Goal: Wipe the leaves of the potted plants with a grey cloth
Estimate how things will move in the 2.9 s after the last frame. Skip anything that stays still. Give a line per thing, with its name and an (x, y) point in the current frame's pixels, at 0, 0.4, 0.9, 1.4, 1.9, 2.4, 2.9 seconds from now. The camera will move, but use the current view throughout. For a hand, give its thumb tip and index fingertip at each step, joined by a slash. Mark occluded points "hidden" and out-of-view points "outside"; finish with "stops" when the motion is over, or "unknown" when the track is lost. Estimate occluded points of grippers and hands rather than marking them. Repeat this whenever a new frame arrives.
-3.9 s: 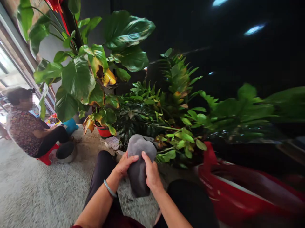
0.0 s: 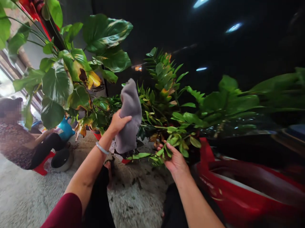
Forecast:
grey cloth: (130, 118) (130, 130) (129, 143) (133, 156) (131, 157) (128, 158) (122, 157)
left hand: (132, 122)/(130, 116) (131, 126)/(129, 119) (131, 138)/(131, 131) (139, 149)/(140, 143) (136, 149)/(137, 144) (134, 153)/(134, 148) (123, 150)/(121, 142)
right hand: (164, 145)/(165, 143) (165, 145)/(166, 143) (165, 146)/(166, 144) (166, 146)/(168, 145) (162, 147)/(163, 145) (160, 145)/(162, 144) (161, 151)/(166, 149)

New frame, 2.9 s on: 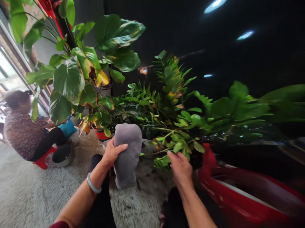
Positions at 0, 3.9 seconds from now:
grey cloth: (127, 155) (140, 139)
left hand: (129, 147)/(126, 140) (117, 140)/(118, 137)
right hand: (166, 151)/(170, 150) (137, 133)/(143, 131)

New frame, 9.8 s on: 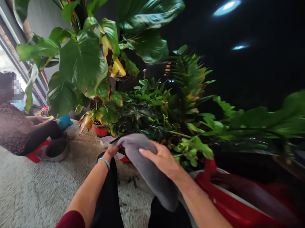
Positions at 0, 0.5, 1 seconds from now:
grey cloth: (149, 167) (150, 169) (152, 173)
left hand: (122, 141)/(125, 144) (129, 141)/(128, 142) (128, 140)/(127, 142)
right hand: (140, 148)/(137, 143) (148, 151)/(147, 149) (161, 150)/(159, 151)

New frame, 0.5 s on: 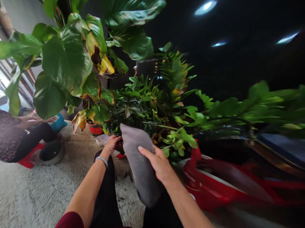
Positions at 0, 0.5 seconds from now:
right hand: (139, 147)/(139, 145) (151, 145)/(150, 146)

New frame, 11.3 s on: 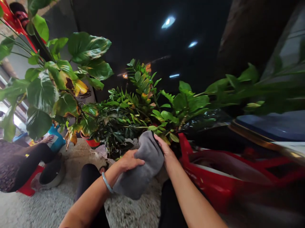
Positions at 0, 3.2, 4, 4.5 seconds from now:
grey cloth: (142, 166) (139, 129) (123, 173) (115, 161)
left hand: (146, 163)/(147, 159) (136, 131)/(136, 129) (128, 163)/(129, 160) (112, 152)/(111, 149)

